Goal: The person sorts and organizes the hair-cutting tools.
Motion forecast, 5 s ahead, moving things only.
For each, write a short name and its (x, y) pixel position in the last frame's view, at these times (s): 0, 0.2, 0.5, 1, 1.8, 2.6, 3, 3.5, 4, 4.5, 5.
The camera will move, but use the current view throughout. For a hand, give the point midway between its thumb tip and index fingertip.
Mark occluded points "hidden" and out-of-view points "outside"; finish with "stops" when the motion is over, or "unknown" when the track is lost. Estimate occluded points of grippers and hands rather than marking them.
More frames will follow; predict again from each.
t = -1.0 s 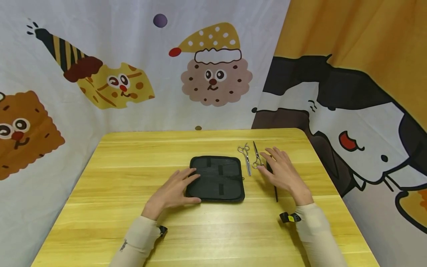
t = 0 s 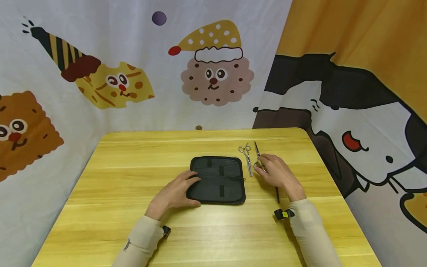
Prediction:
right hand: (258, 163) (258, 163) (258, 164) (258, 164) (258, 165) (257, 160) (260, 161) (261, 158) (263, 157) (262, 157) (260, 154)

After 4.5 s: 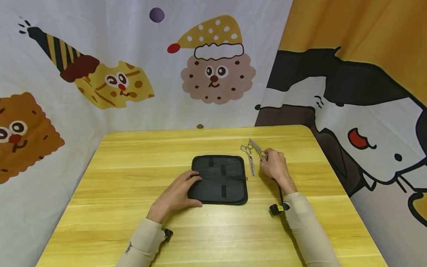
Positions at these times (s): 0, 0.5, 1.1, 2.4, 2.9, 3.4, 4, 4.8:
silver hair-cutting scissors: (260, 151) (257, 149) (247, 144) (232, 157) (231, 158) (230, 162) (226, 164) (223, 169)
right hand: (265, 155) (262, 153) (251, 150) (239, 164) (238, 165) (235, 167) (233, 169) (230, 174)

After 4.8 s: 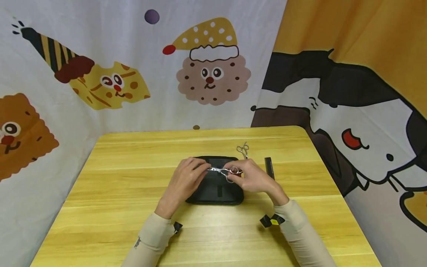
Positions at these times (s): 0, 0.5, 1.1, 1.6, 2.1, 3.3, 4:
left hand: (210, 170) (210, 170) (210, 171) (210, 170) (211, 171) (221, 177) (224, 179)
right hand: (226, 174) (226, 175) (225, 174) (226, 167) (227, 164) (224, 172) (224, 174)

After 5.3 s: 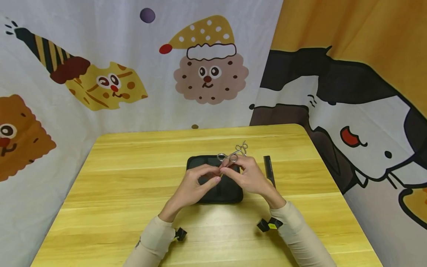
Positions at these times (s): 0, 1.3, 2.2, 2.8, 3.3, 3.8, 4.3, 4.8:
silver hair-cutting scissors: (223, 166) (223, 163) (221, 164) (218, 167) (217, 168) (217, 171) stops
left hand: (222, 177) (218, 173) (216, 167) (217, 168) (216, 171) (216, 175) (213, 175) (211, 172)

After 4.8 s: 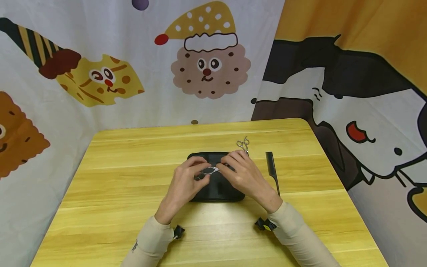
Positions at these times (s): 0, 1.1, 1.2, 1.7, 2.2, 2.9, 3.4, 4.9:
silver hair-cutting scissors: (215, 170) (199, 161) (194, 160) (186, 158) (184, 160) (183, 162) (182, 162) (195, 160)
left hand: (211, 171) (193, 164) (190, 163) (181, 161) (179, 164) (176, 166) (174, 165) (190, 162)
right hand: (219, 168) (225, 155) (227, 154) (234, 159) (238, 169) (238, 175) stops

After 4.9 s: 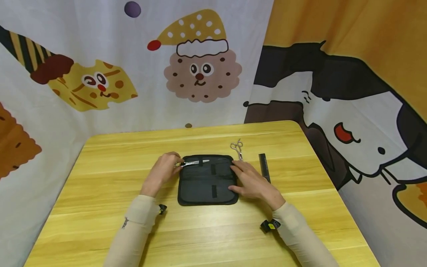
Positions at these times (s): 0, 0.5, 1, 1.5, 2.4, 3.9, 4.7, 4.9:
silver hair-cutting scissors: (189, 163) (197, 162) (198, 162) (203, 162) stops
left hand: (184, 164) (191, 164) (193, 164) (199, 163) (204, 164) (194, 182) stops

